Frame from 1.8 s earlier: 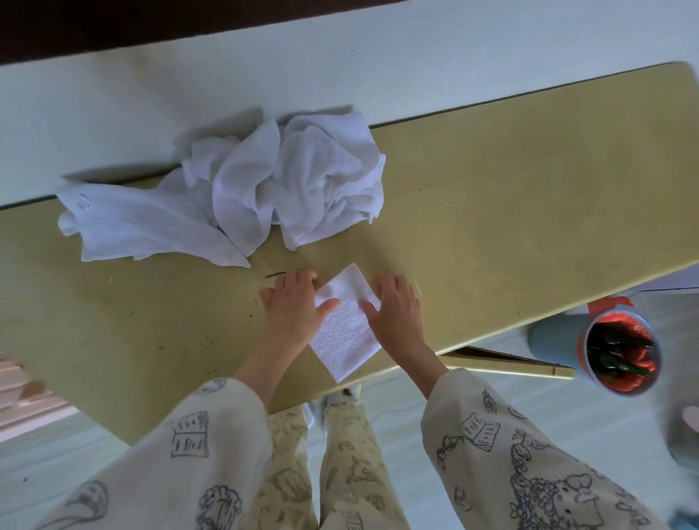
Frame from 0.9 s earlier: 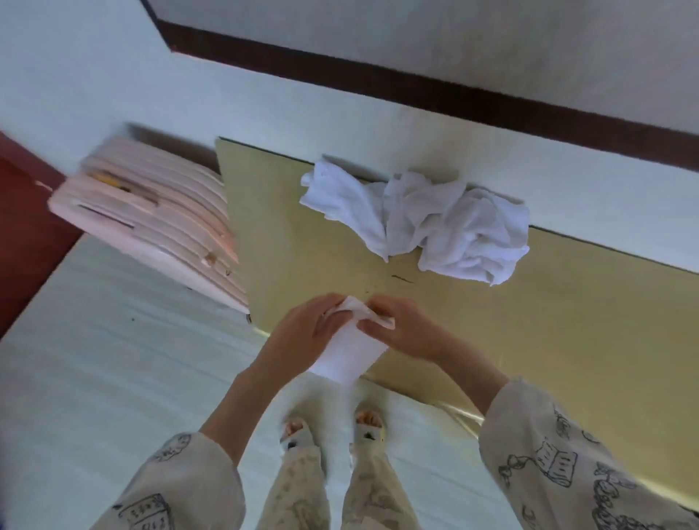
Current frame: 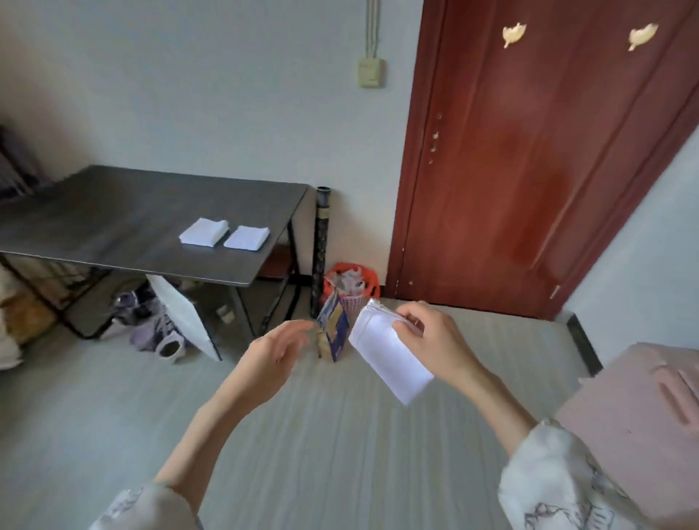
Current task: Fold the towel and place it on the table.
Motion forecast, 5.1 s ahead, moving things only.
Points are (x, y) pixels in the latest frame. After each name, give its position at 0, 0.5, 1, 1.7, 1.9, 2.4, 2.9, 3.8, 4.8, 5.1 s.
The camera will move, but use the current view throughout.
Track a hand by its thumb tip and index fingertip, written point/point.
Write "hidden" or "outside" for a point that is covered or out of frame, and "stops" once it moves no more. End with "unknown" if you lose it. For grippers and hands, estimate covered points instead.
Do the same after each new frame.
small white towel: (390, 352) (235, 223) (208, 170) (226, 200) (229, 203) (230, 206) (229, 206) (231, 207) (230, 219) hidden
left hand: (297, 338)/(314, 324) (194, 254)/(203, 248) (210, 213)/(210, 209) (229, 232)/(230, 237) (231, 235)/(229, 239) (230, 239)/(225, 242) (228, 244)/(223, 246) (226, 246)/(226, 248) (271, 297)/(275, 301) (329, 365)/(334, 373)
right hand: (397, 325)/(391, 323) (246, 221)/(245, 225) (224, 181)/(221, 182) (246, 216)/(248, 221) (248, 221)/(250, 226) (249, 227)/(250, 231) (248, 225)/(252, 225) (256, 243)/(259, 244) (295, 324)/(292, 322) (346, 441)/(345, 437)

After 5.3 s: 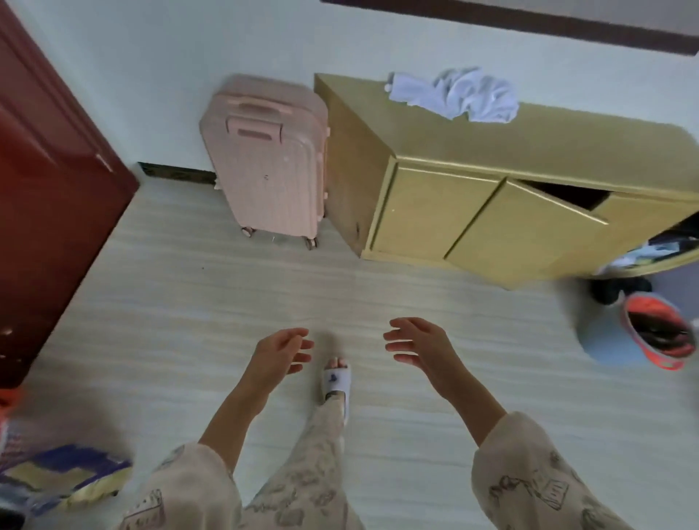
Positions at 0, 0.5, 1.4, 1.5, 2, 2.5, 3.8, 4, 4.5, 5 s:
small white towel: (421, 93) (421, 93) (421, 93) (421, 93) (429, 82) (470, 66) (489, 125) (484, 135) (475, 146) (474, 147)
left hand: (297, 337)/(310, 332) (412, 167)/(417, 169) (443, 111)/(444, 109) (443, 110)/(448, 104) (458, 92)/(457, 97) (472, 50)/(473, 54) (454, 119)/(457, 117) (448, 122)/(450, 124) (441, 127)/(436, 133) (439, 130)/(437, 133)
right hand: (398, 323)/(387, 325) (474, 166)/(465, 168) (478, 136)/(485, 123) (478, 139)/(485, 126) (477, 124)/(482, 122) (499, 39)/(495, 47) (531, 128)/(528, 133) (523, 136)/(520, 140) (510, 142)/(508, 145) (508, 143)/(508, 150)

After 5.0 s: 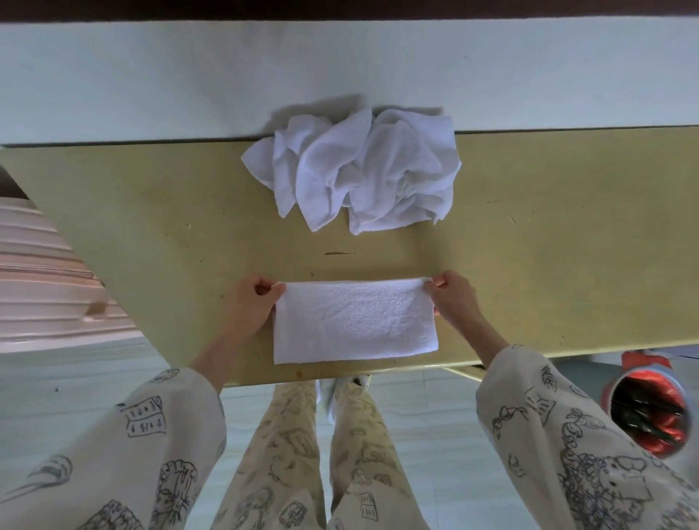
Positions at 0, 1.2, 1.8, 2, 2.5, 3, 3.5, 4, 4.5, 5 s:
small white towel: (355, 320) (354, 317) (355, 317) (354, 317) (352, 319) (352, 317) (349, 312) (367, 304) (380, 300) (389, 303)
left hand: (282, 283)/(278, 288) (279, 278)/(274, 284) (332, 311)/(330, 288) (334, 324)/(336, 293) (299, 309)/(295, 282) (280, 306)/(262, 309) (276, 302)/(275, 300) (340, 280)/(335, 268) (403, 290)/(401, 281) (377, 291)/(383, 279)
right hand: (429, 282)/(430, 289) (435, 286)/(432, 287) (379, 308)/(380, 285) (379, 316)/(389, 286) (380, 315)/(396, 280) (338, 320)/(346, 286) (332, 316)/(340, 283) (408, 305)/(394, 296) (420, 311)/(404, 306) (416, 299)/(421, 317)

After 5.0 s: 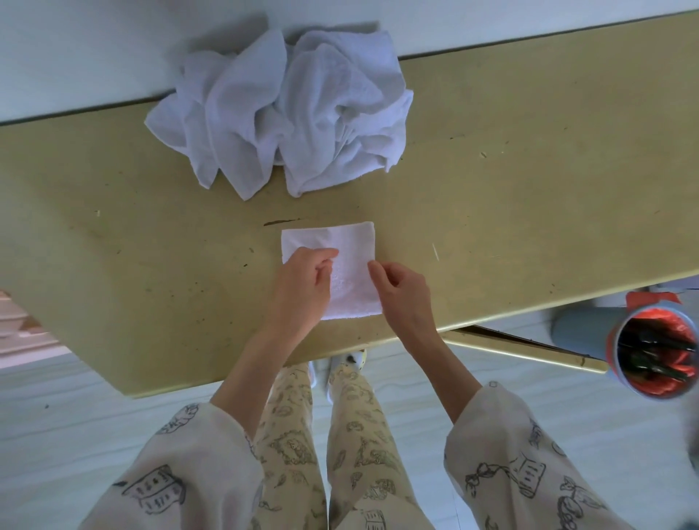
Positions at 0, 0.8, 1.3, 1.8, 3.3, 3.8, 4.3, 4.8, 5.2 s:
small white towel: (333, 271) (325, 275) (323, 274) (321, 271) (304, 293) (88, 460) hidden hidden hidden
left hand: (326, 259)/(334, 244) (311, 328)/(303, 293) (292, 313)/(292, 311) (315, 298)/(305, 242) (307, 272)/(332, 252) (126, 366)/(136, 362) outside unknown
right hand: (373, 263)/(377, 283) (372, 287)/(372, 285) (370, 282)/(373, 278) (333, 278)/(343, 237) (323, 274)/(333, 253) (196, 302)/(226, 305) unknown

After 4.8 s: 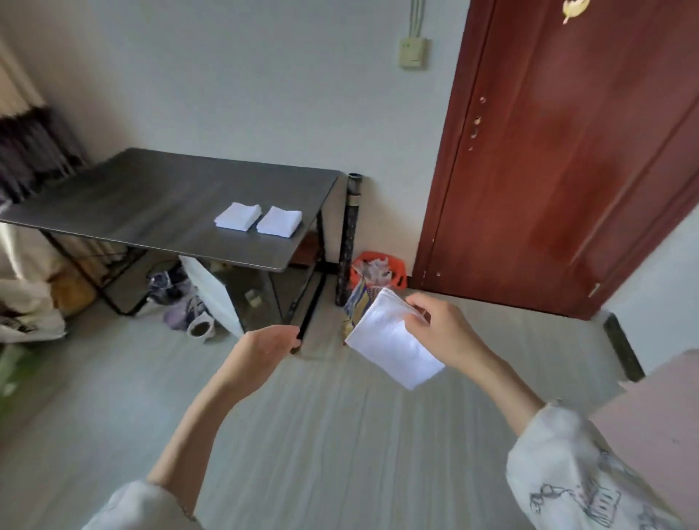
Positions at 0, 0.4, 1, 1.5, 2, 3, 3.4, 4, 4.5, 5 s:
small white towel: (393, 341) (287, 234) (226, 161) (204, 138) (220, 167) (228, 195) (229, 197) (226, 184) hidden hidden
left hand: (286, 344)/(298, 341) (247, 270)/(249, 265) (228, 175)/(227, 178) (214, 147)/(219, 152) (223, 180)/(227, 183) (226, 206)/(229, 208) (225, 209)/(225, 210) (272, 210)/(280, 211) (398, 303)/(407, 304) (697, 510)/outside
right hand: (409, 317)/(406, 322) (297, 234)/(291, 235) (238, 168)/(237, 171) (242, 159)/(238, 168) (247, 186)/(246, 185) (252, 210)/(256, 214) (255, 210)/(260, 213) (297, 217)/(296, 217) (419, 352)/(419, 347) outside

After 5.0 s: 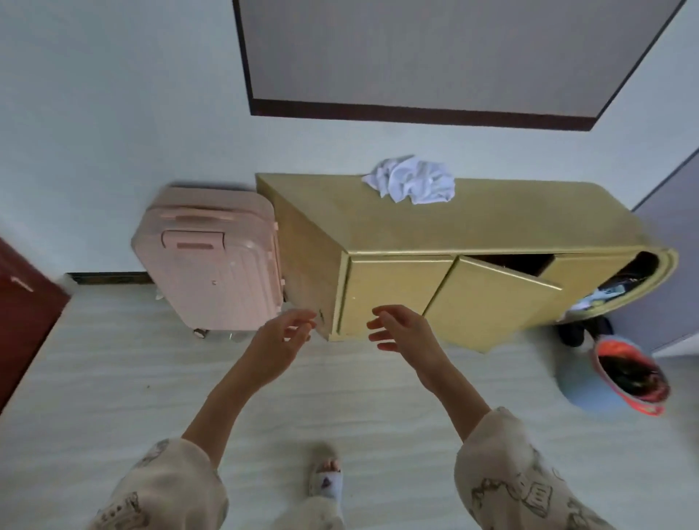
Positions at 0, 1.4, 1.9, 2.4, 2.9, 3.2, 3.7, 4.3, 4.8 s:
small white towel: (403, 178) (402, 174) (400, 150) (398, 129) (394, 195) (392, 216) (387, 228) stops
left hand: (307, 326)/(316, 318) (381, 154)/(382, 156) (392, 138)/(388, 146) (368, 114)/(367, 115) (362, 195)/(361, 198) (358, 204)/(357, 206) (354, 207)/(350, 212) stops
right hand: (383, 315)/(371, 312) (409, 157)/(408, 159) (415, 111)/(413, 118) (438, 111)/(437, 117) (430, 194)/(429, 198) (421, 204)/(423, 208) stops

